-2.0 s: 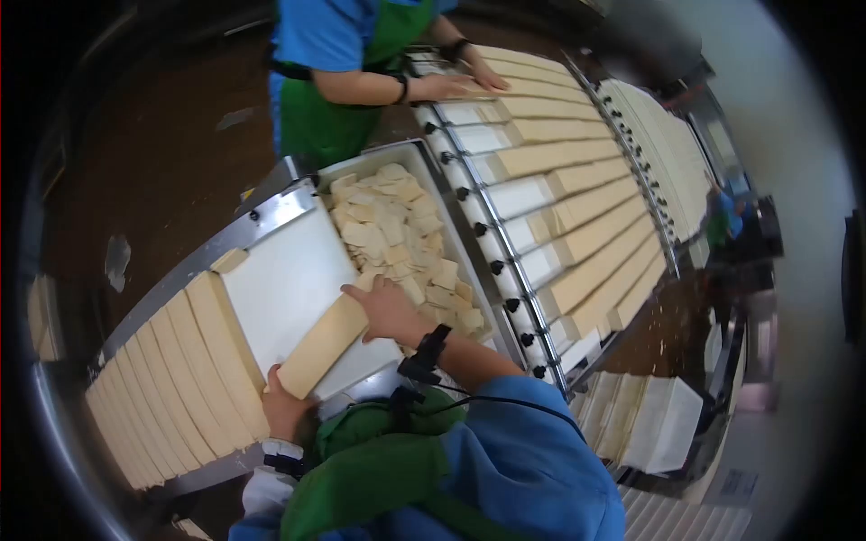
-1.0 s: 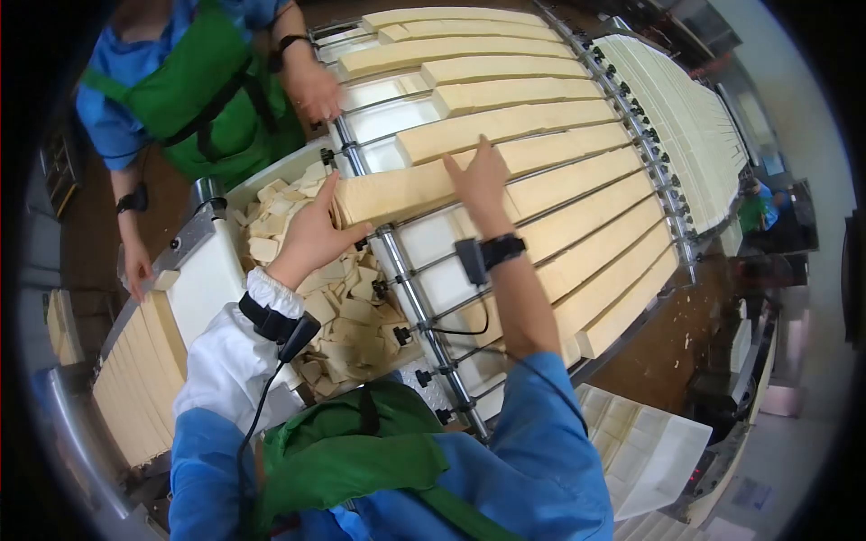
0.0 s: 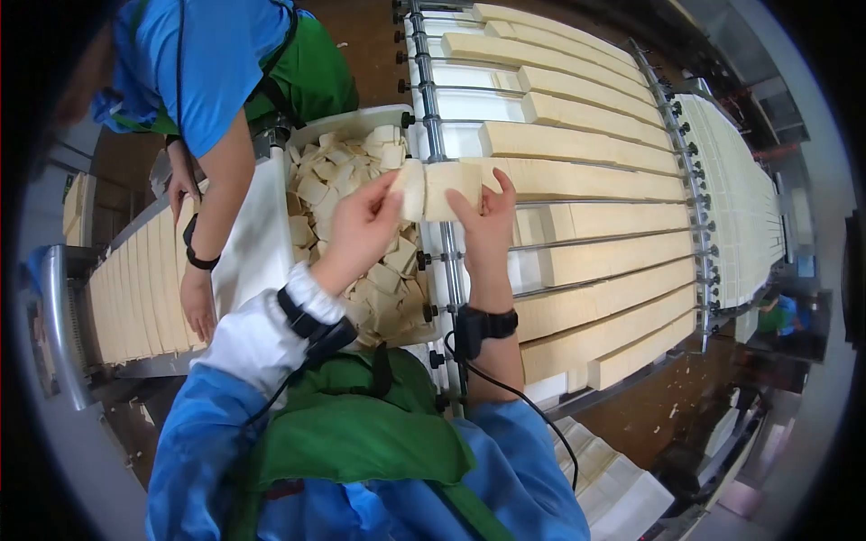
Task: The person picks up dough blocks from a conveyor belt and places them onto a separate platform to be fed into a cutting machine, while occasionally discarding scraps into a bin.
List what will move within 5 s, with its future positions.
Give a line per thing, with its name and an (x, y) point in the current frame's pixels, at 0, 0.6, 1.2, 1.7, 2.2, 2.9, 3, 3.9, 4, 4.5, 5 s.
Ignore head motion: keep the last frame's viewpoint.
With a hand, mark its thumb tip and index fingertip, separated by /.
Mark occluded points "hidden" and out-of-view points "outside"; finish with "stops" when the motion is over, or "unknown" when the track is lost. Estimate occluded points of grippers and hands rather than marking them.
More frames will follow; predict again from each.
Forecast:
long dough block: hidden (168, 293) (168, 293) (168, 293) (168, 293) (168, 293) (168, 293) (191, 283) (190, 282) (187, 270) (233, 271)
short stack of dough squares: (453, 189) (474, 276) (357, 325) (370, 283) (534, 269) (543, 265) (520, 234) hidden hidden hidden hidden
left hand: (400, 194)/(402, 172) (313, 273)/(312, 256) (337, 403)/(325, 289) (285, 354)/(307, 299) (301, 325)/(293, 268) (291, 324)/(281, 284) (276, 323)/(268, 288) (205, 345)/(198, 320) (206, 345)/(198, 318) (205, 333)/(200, 312) (232, 321)/(210, 284)
right hand: (454, 190)/(481, 170) (540, 291)/(491, 231) (331, 350)/(427, 327) (365, 321)/(415, 257) (516, 274)/(546, 255) (519, 267)/(578, 249) (489, 269)/(540, 239) (179, 227)/(183, 201) (183, 229)/(186, 204) (183, 218)/(190, 196) (266, 268)/(277, 208)

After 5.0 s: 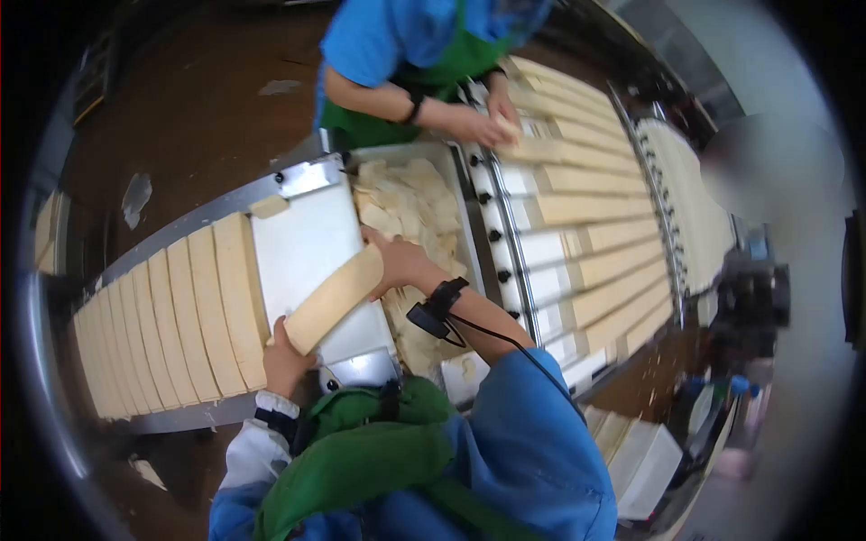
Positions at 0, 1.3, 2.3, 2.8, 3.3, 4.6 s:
long dough block: (334, 298) (572, 386) (601, 367) (606, 361) (625, 345) (625, 345)
left hand: (312, 353)/(281, 316) (570, 423)/(560, 396) (566, 392)/(558, 364) (563, 389)/(554, 363) (561, 381)/(562, 358) (290, 376)/(263, 350)
right hand: (374, 292)/(377, 234) (604, 344)/(610, 349) (581, 381)/(593, 363) (579, 381)/(590, 362) (565, 387)/(582, 360) (241, 254)/(239, 225)

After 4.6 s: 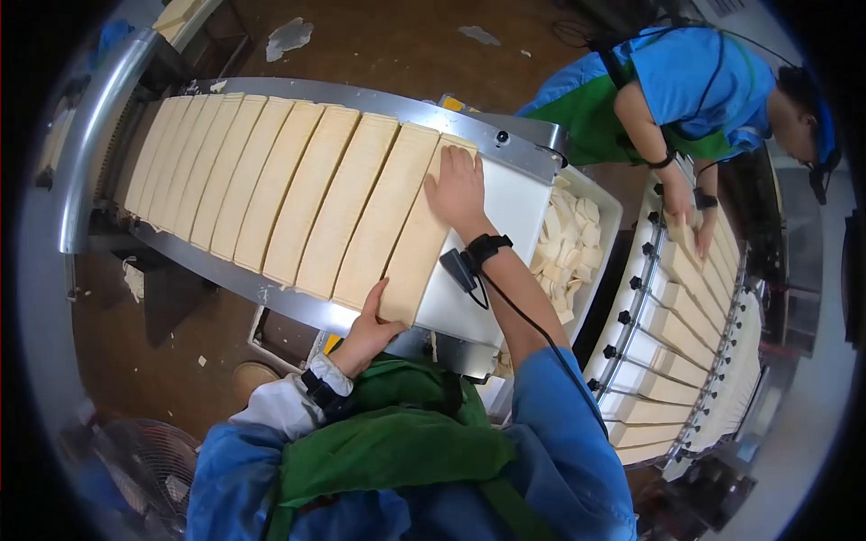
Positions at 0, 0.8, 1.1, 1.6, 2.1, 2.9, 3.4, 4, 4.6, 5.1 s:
long dough block: (422, 237) (508, 287) (580, 337) (645, 351) (654, 359) (674, 372) stops
long dough block: (386, 216) (386, 216) (386, 216) (386, 216) (386, 216) (386, 216) (386, 216) (386, 216) (386, 216) (418, 237)
short stack of dough squares: hidden hidden hidden hidden hidden (654, 353) (654, 371) (633, 406) hidden hidden
left hand: (404, 325)/(385, 280) (445, 321)/(439, 273) (500, 328)/(516, 291) (638, 367)/(662, 333) (639, 367)/(654, 331) (640, 347)/(637, 324) (625, 335)/(630, 310) (579, 348)/(584, 325) (468, 348)/(457, 319) (400, 333)/(374, 283)
right hand: (428, 176)/(446, 149) (543, 296)/(562, 253) (601, 352)/(617, 333) (663, 340)/(659, 348) (672, 347)/(668, 361) (648, 361)/(652, 363) (647, 377)/(659, 368) (623, 404)/(651, 409) (567, 395)/(582, 357) (418, 180)/(434, 148)

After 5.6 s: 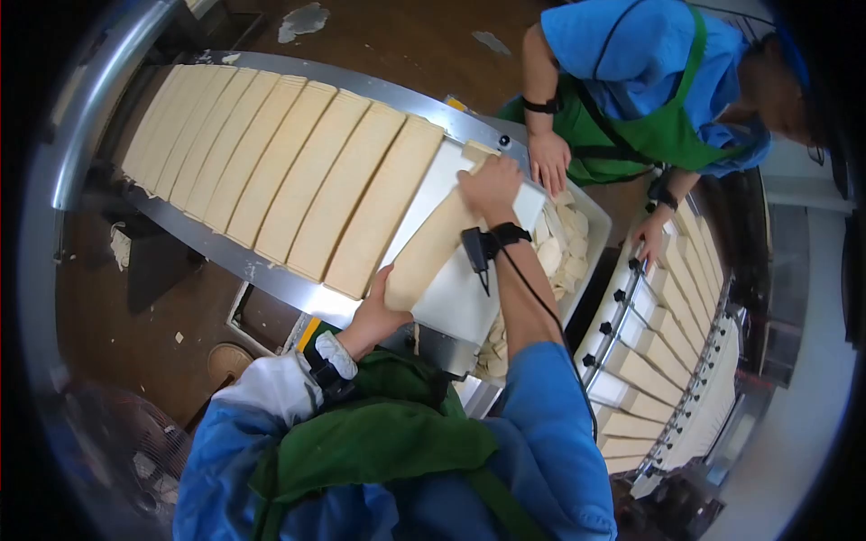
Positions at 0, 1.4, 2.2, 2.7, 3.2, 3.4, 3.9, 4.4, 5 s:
long dough block: (436, 241) (609, 392) (635, 404) stops
long dough block: hidden hidden hidden hidden hidden (412, 225) (412, 225) (403, 228) (459, 245)
short stack of dough squares: hidden hidden (619, 396) (611, 424) (605, 415) hidden hidden hidden hidden
dough scrap: hidden hidden (605, 383) (565, 335) hidden hidden hidden hidden hidden
left hand: (406, 311)/(386, 261) (609, 412)/(620, 377) (605, 391)/(611, 377) (559, 349)/(561, 323) (561, 365)/(567, 349) (554, 371)/(560, 358) (389, 319)/(367, 280) (374, 308)/(360, 266) (405, 304)/(395, 256)
right hand: (466, 176)/(492, 163) (628, 407)/(649, 398) (612, 396)/(630, 396) (602, 425)/(624, 423) (595, 412)/(621, 423) (612, 408)/(639, 411) (424, 307)/(433, 260) (412, 165)/(431, 140) (483, 189)/(513, 182)

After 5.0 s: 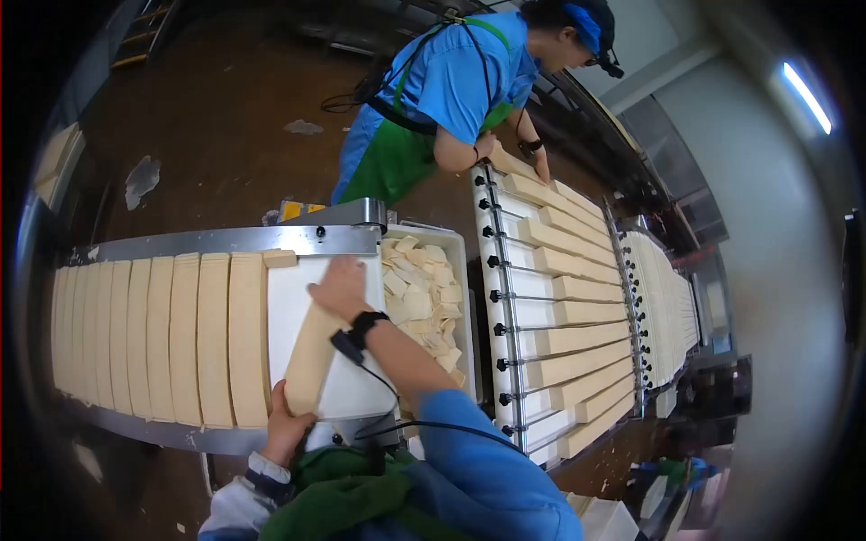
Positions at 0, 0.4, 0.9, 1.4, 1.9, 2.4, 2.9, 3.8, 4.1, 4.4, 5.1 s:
long dough block: (317, 345) (357, 376) (549, 432) (570, 437) (577, 434) (585, 431) (583, 431) (582, 419) stops
long dough block: hidden hidden hidden hidden hidden hidden hidden (281, 355) (268, 347) (266, 348) (328, 354)
dough scrap: hidden hidden hidden hidden hidden (539, 443) (469, 394) hidden hidden hidden hidden
left hand: (308, 412)/(279, 378) (320, 412)/(303, 370) (521, 459)/(518, 424) (556, 458)/(549, 435) (547, 441)/(536, 424) (540, 442)/(540, 425) (466, 401)/(458, 380) (361, 419)/(343, 400) (290, 430)/(255, 405) (284, 426)/(253, 397) (309, 417)/(282, 379)
right hand: (314, 287)/(336, 266) (401, 372)/(402, 336) (567, 431)/(574, 412) (580, 427)/(583, 409) (555, 452)/(559, 450) (548, 444)/(558, 436) (544, 445)/(556, 436) (477, 438)/(481, 401) (281, 324)/(282, 286) (251, 299)/(255, 267) (346, 300)/(372, 281)

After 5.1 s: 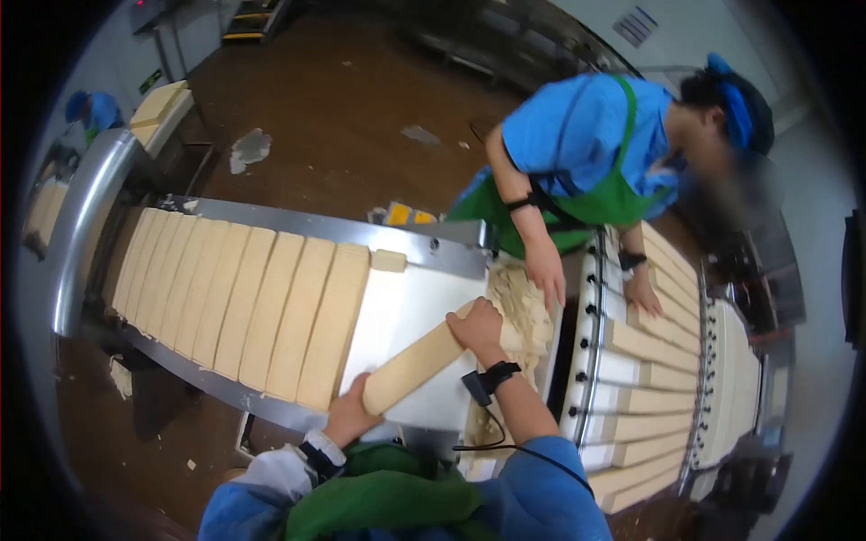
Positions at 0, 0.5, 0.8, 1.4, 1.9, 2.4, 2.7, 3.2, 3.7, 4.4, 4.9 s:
long dough block: (419, 361) (487, 401) (603, 377) (643, 374) (648, 379) (648, 379) (648, 379) (648, 379) (648, 379) hidden hidden
long dough block: (336, 325) (336, 325) (336, 325) (336, 325) (336, 325) (336, 325) (336, 325) (336, 325) (381, 335) (389, 351) (437, 367)
short stack of dough squares: hidden hidden hidden hidden (618, 361) (629, 396) (625, 395) hidden hidden hidden hidden
dough scrap: hidden hidden hidden hidden (599, 352) (571, 370) hidden hidden hidden hidden hidden
left hand: (381, 414)/(366, 372) (424, 410)/(427, 376) (557, 388)/(569, 353) (621, 374)/(610, 344) (602, 362)/(599, 346) (570, 377)/(574, 353) (558, 411)/(562, 391) (488, 425)/(487, 406) (372, 424)/(345, 395) (379, 415)/(355, 384) (412, 414)/(395, 370)
right hand: (449, 315)/(477, 303) (523, 412)/(530, 387) (624, 392)/(638, 364) (630, 373)/(634, 373) (614, 370)/(620, 369) (624, 401)/(637, 392) (617, 400)/(638, 391) (606, 387)/(636, 373) (406, 344)/(410, 304) (382, 279)/(399, 256) (485, 345)/(517, 324)

